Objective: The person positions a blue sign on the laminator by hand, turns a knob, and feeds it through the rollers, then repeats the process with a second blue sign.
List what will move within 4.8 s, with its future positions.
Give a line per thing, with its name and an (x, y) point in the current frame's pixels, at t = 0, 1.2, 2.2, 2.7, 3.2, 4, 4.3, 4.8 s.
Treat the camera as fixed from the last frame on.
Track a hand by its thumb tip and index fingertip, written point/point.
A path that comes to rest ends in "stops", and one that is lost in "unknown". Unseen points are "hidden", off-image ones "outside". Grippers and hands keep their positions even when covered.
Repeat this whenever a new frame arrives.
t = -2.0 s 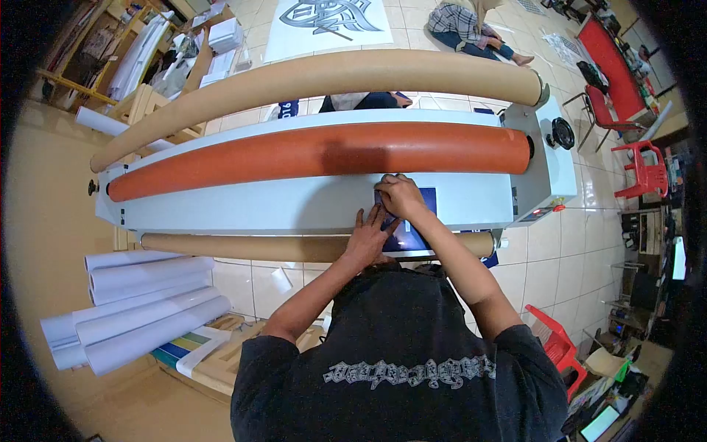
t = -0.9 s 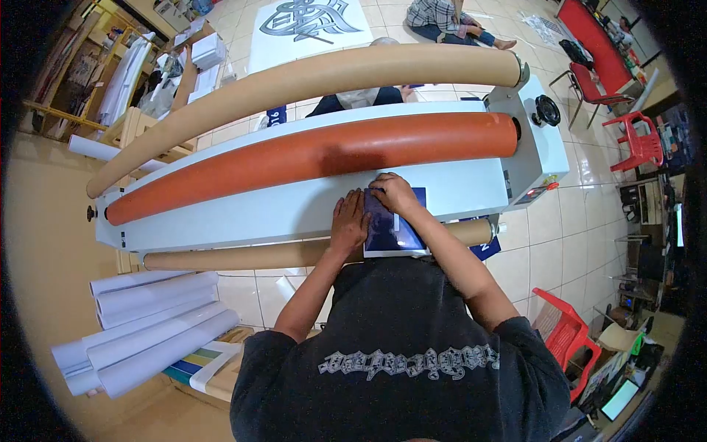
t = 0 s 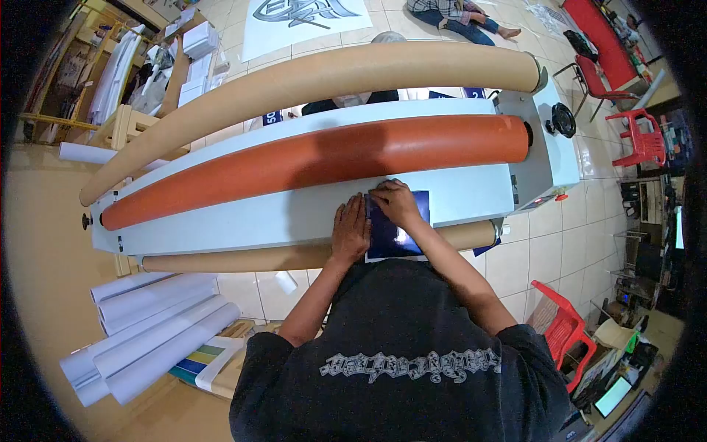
left hand: (369, 221)/(362, 198) (371, 208)/(369, 190) (369, 204)/(369, 190) (368, 204)/(362, 191) (369, 204)/(362, 190) (368, 201)/(366, 191) (374, 208)/(365, 191) (380, 219)/(364, 191)
right hand: (375, 198)/(372, 193) (423, 195)/(424, 189) (425, 193)/(425, 189) unknown

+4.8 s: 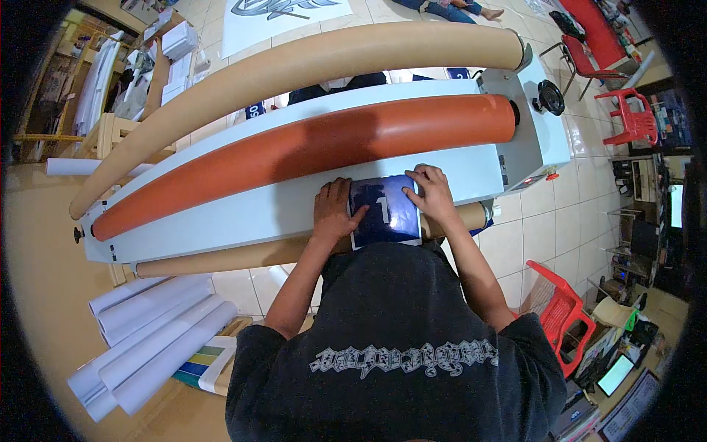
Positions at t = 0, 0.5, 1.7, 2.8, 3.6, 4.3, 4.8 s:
blue sign with white number 1: (386, 210) (385, 210) (384, 212) (385, 204) (385, 201) (385, 200) (383, 192)
left hand: (365, 207)/(347, 180) (367, 209)/(347, 179) (392, 244)/(373, 195) (372, 247)/(374, 185) unknown
right hand: (407, 190)/(410, 174) (407, 191)/(410, 174) (432, 199)/(442, 182) (411, 238)/(411, 219) (546, 107)/(551, 91) (561, 123)/(537, 87) (547, 113)/(549, 92)

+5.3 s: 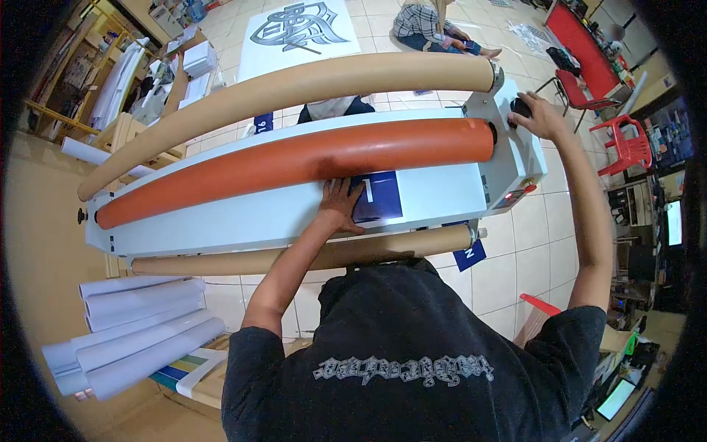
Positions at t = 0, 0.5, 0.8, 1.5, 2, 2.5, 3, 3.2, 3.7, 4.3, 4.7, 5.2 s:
left hand: (361, 234)/(361, 184) (358, 232)/(360, 182) (358, 231)/(360, 183) (362, 233)/(359, 207) stops
right hand: (516, 118)/(519, 91) (507, 125)/(493, 100) (387, 228)/(383, 211) (384, 227)/(382, 208) (384, 228)/(382, 209) (385, 213)/(384, 199) (507, 94)/(522, 97) (505, 98)/(514, 93) (529, 131)/(509, 108) (532, 136)/(514, 104) (509, 106)/(534, 118) (523, 131)/(510, 98)

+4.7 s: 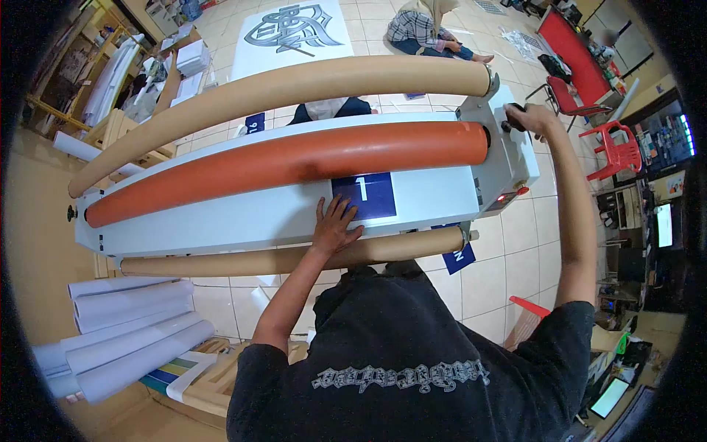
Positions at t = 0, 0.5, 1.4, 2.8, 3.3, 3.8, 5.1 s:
left hand: (362, 228)/(354, 208) (363, 228)/(355, 209) (362, 216)/(353, 199) (361, 212)/(350, 189) stops
right hand: (504, 111)/(527, 123) (516, 135)/(505, 103) (524, 132)/(507, 106) (513, 123)/(516, 101) (528, 132)/(504, 104) (512, 123)/(505, 94) (457, 167)/(453, 158)

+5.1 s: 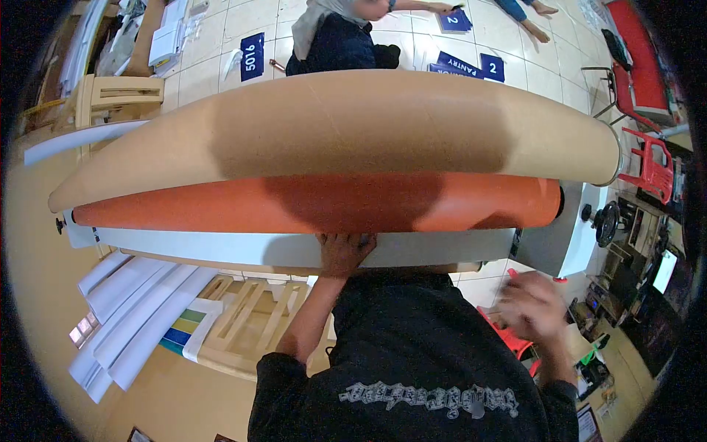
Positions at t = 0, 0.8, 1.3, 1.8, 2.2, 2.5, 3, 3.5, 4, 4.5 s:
right hand: (504, 302)/(506, 294) (401, 237)/(399, 227) stops

